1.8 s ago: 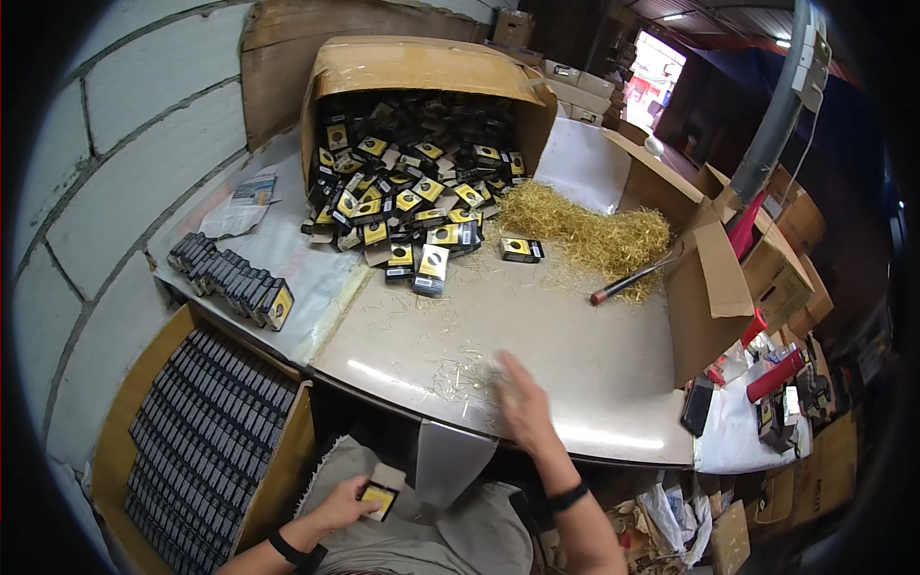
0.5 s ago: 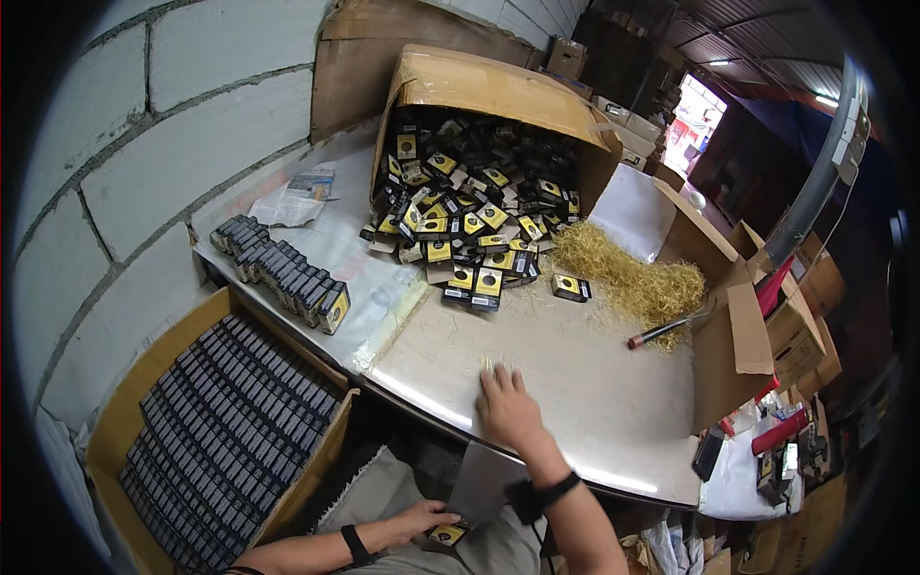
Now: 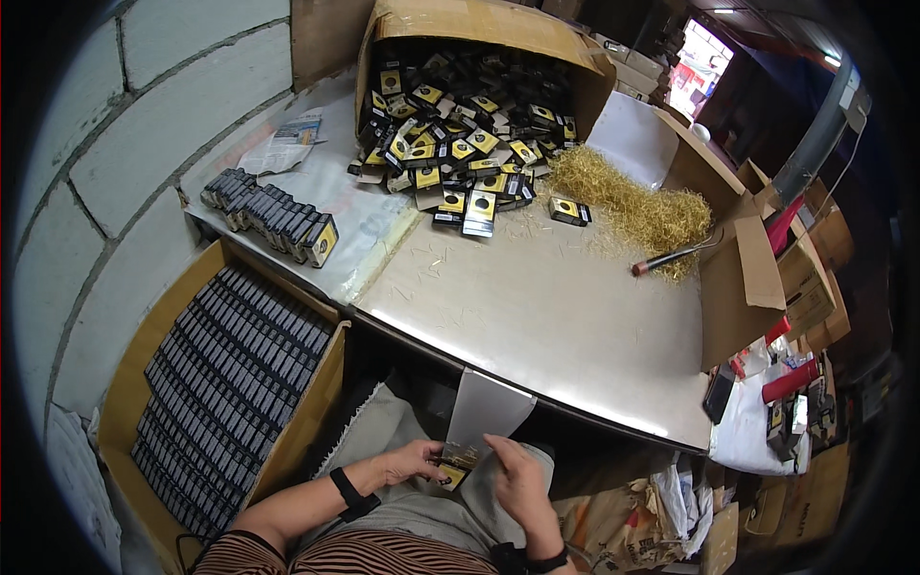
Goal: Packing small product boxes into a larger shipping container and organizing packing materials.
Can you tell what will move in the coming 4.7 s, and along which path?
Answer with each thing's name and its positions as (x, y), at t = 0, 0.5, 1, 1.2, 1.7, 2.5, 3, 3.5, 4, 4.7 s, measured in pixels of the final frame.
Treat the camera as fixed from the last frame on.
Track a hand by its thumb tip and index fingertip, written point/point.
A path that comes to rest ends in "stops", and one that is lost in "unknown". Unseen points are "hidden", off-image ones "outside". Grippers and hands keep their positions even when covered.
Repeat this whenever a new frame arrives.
small black and yellow box: (451, 470) (426, 482) (450, 466) (446, 456) (446, 462) (462, 440) (443, 449) (446, 459) (465, 452) (440, 460)
small bunch of gold pins: (460, 453) (439, 471) hidden hidden hidden hidden hidden hidden hidden hidden
left hand: (444, 479)/(457, 458) (431, 481)/(443, 474) (466, 488)/(463, 437) (469, 481)/(456, 432) (452, 475)/(471, 423) (463, 445)/(463, 412) (457, 459)/(444, 424) (459, 467)/(441, 392) (476, 456)/(474, 397) (457, 481)/(457, 419)
right hand: (501, 468)/(488, 439) (482, 466)/(482, 453) (481, 459)/(474, 455) (468, 451)/(464, 445) (468, 444)/(466, 437) (520, 421)/(499, 418) (474, 427)/(465, 412) (468, 436)/(465, 423) (489, 436)/(479, 419) (467, 448)/(460, 438)

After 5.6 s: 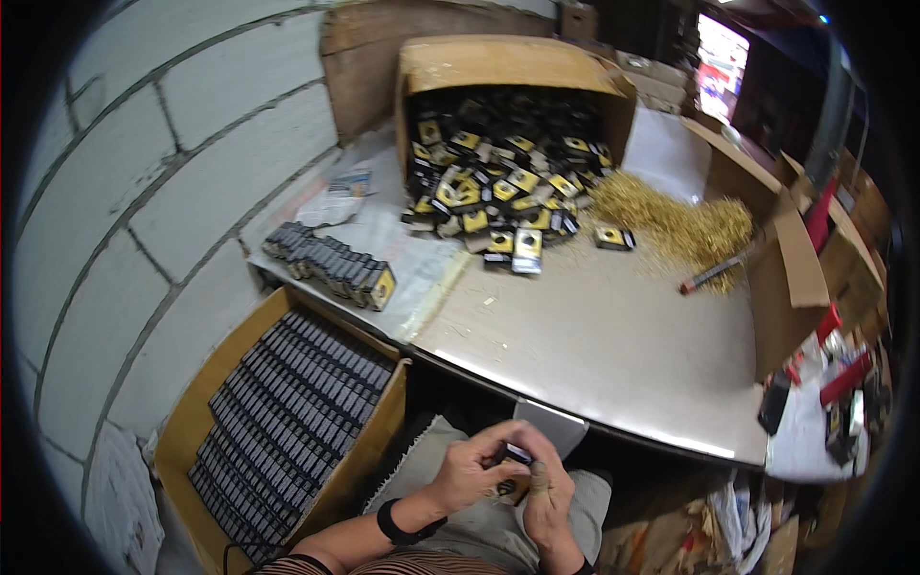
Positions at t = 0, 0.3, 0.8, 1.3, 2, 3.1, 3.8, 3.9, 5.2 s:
small black and yellow box: (512, 471) (459, 396) (397, 295) stops
small black and yellow box: (614, 239) (614, 239) (612, 246) (587, 238) (451, 484) (497, 501) (486, 511) (488, 515) (523, 471)
left hand: (527, 466)/(524, 422) (427, 280)/(414, 248) (607, 265)/(615, 233) (588, 243)/(586, 249) (448, 491)/(456, 474) (504, 493)/(512, 483) (488, 512)/(500, 502) (487, 513)/(500, 505) (521, 480)/(521, 449)
right hand: (529, 461)/(517, 436) (584, 403)/(590, 374) (626, 269)/(645, 258) (584, 284)/(594, 262) (619, 337)/(641, 312) (541, 378)/(552, 349) (519, 494)/(506, 478) (524, 490)/(515, 475) (570, 444)/(553, 441)

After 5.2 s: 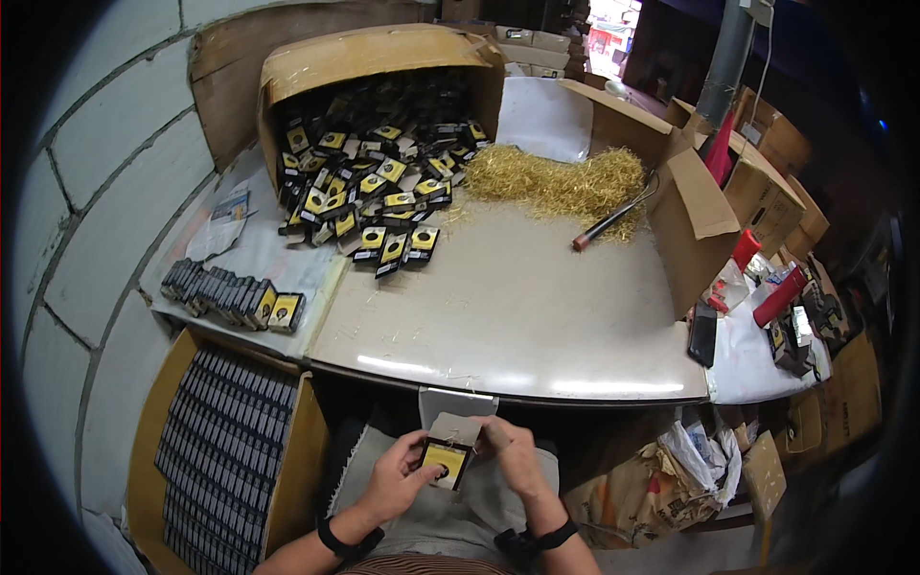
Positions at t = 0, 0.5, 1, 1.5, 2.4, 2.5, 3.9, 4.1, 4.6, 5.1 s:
small black and yellow box: (391, 253) (391, 253) (391, 253) (391, 253) (395, 256) (397, 255) (404, 444) (413, 484) (453, 491) (436, 501)
small black and yellow box: (421, 244) (421, 244) (421, 244) (421, 244) (429, 264) (429, 269) (425, 280) stops
small bunch of gold pins: hidden hidden hidden hidden (473, 259) (474, 265) (476, 348) (468, 349) (457, 467) (434, 490)
left hand: (445, 471)/(439, 439) (454, 481)/(438, 432) (456, 468)/(430, 416) (436, 420)/(436, 402) (388, 276)/(373, 260) (399, 268)/(379, 256) (405, 458)/(396, 441) (414, 494)/(414, 480) (447, 496)/(456, 472) (435, 503)/(443, 490)
right hand: (483, 425)/(467, 425) (466, 423)/(442, 393) (456, 444)/(453, 435) (451, 419)/(437, 408) (471, 294)/(464, 266) (473, 302)/(466, 274) (495, 350)/(499, 327) (477, 338)/(481, 314) (498, 465)/(472, 443) (468, 477)/(464, 466)

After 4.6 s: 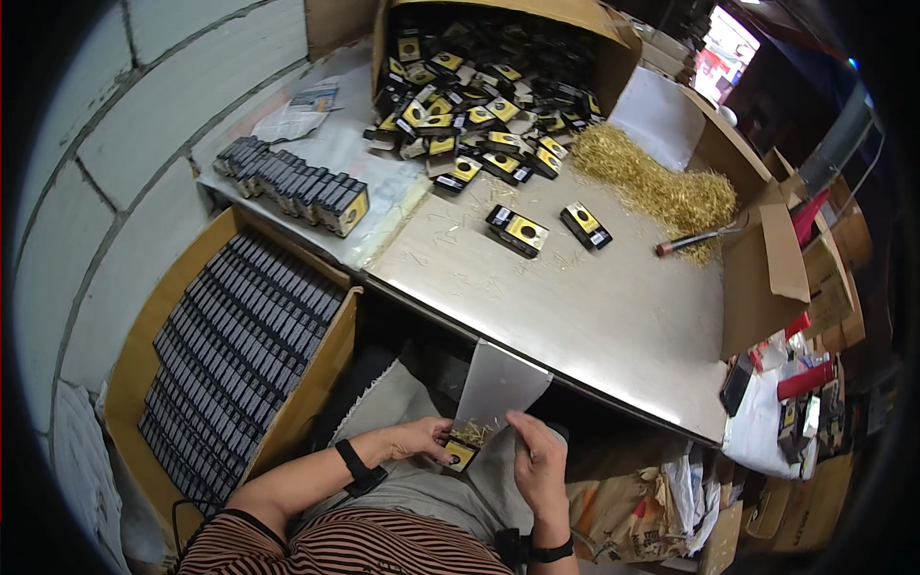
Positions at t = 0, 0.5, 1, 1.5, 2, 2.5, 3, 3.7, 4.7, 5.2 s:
small black and yellow box: (459, 453) (440, 460) (481, 435) (463, 432) (457, 432) (447, 434) (461, 444) (459, 441) (369, 228) (369, 228)
small black and yellow box: (517, 230) (517, 230) (517, 230) (517, 230) (517, 230) (517, 230) (517, 230) (517, 230) (522, 241) (452, 175)
small bunch of gold pins: (474, 431) (443, 448) hidden hidden hidden hidden hidden hidden hidden hidden
left hand: (455, 458)/(470, 435) (440, 461)/(451, 450) (462, 460)/(488, 407) (455, 433)/(460, 407) (459, 443)/(454, 394) (452, 441)/(447, 411) (466, 460)/(457, 421) (468, 450)/(456, 405) (525, 253)/(539, 207) (439, 144)/(448, 147)
right hand: (525, 445)/(511, 416) (488, 447)/(487, 434) (506, 422)/(503, 412) (505, 407)/(498, 403) (490, 412)/(479, 391) (473, 406)/(471, 375) (499, 408)/(469, 390) (477, 420)/(474, 411) (555, 315)/(551, 295) (463, 209)/(479, 186)

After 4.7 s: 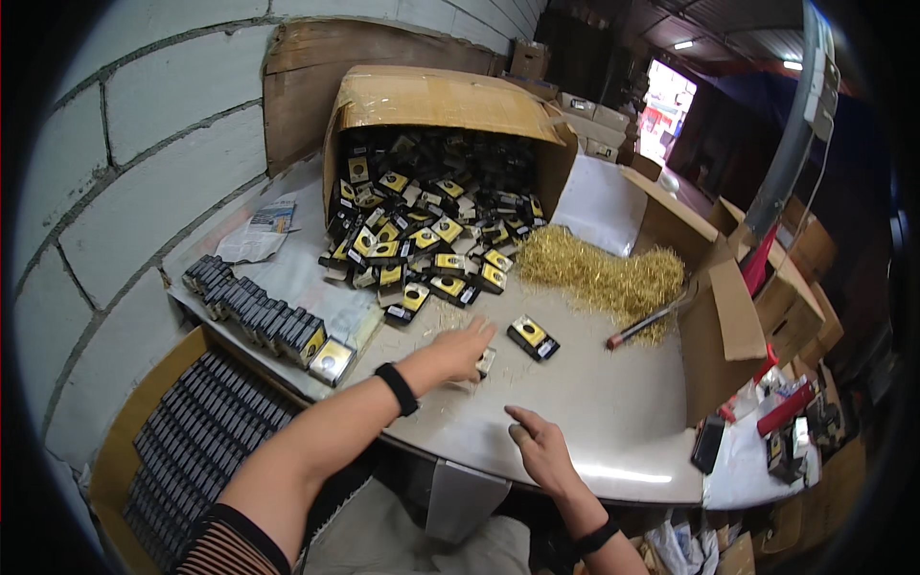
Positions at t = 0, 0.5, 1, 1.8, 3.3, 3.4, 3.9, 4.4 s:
small black and yellow box: (479, 359) (402, 319) (385, 526) (438, 547) (438, 548) (432, 545) (428, 546) hidden
small black and yellow box: (454, 289) (454, 289) (519, 328) (440, 315) stops
small bunch of gold pins: hidden hidden (490, 384) (403, 369) hidden hidden hidden hidden
left hand: (482, 372)/(492, 327) (389, 293)/(398, 294) (389, 524)/(392, 510) (445, 544)/(445, 541) (439, 538)/(447, 533) (433, 535)/(439, 528) (428, 533)/(434, 529) (434, 544)/(445, 538)
right hand: (512, 428)/(508, 409) (423, 330)/(437, 305) (519, 363)/(534, 339) (400, 400)/(393, 377) outside/(425, 571) outside (521, 514)/(518, 520) (622, 372)/(629, 364)

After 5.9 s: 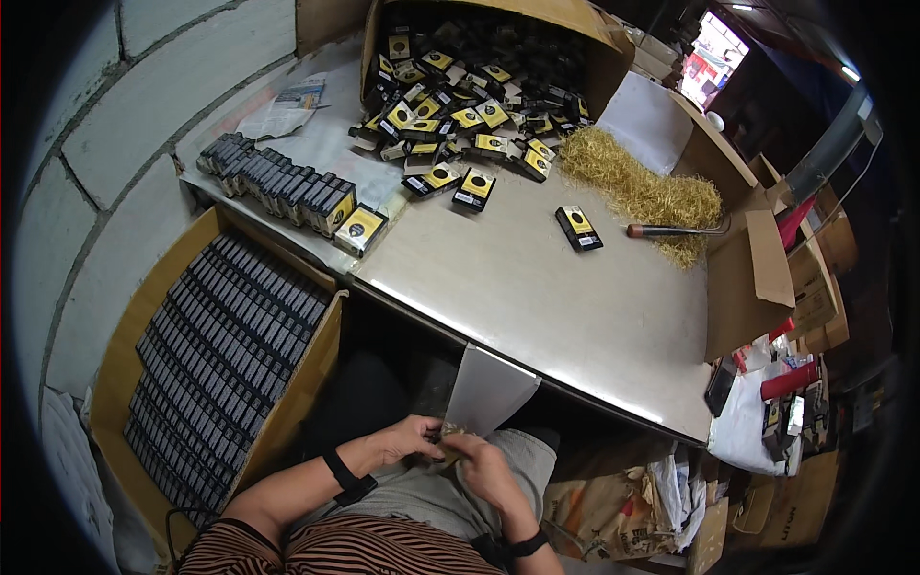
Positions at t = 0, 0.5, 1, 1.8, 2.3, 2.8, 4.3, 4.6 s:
small black and yellow box: (447, 447) (439, 453) (463, 416) (472, 427) (438, 436) (439, 442) (441, 433) (434, 426)
left hand: (441, 457)/(455, 436) (433, 453)/(445, 441) (436, 439)/(450, 378) (459, 428)/(462, 394) (449, 448)/(437, 410) (449, 448)/(437, 389) (437, 419)/(424, 384) (433, 413)/(425, 388)
right hand: (469, 456)/(449, 438) (484, 440)/(483, 426) (505, 405)/(503, 396) (510, 405)/(498, 407) (461, 411)/(443, 388) (455, 421)/(451, 408) (454, 426)/(469, 388) (448, 431)/(460, 392)

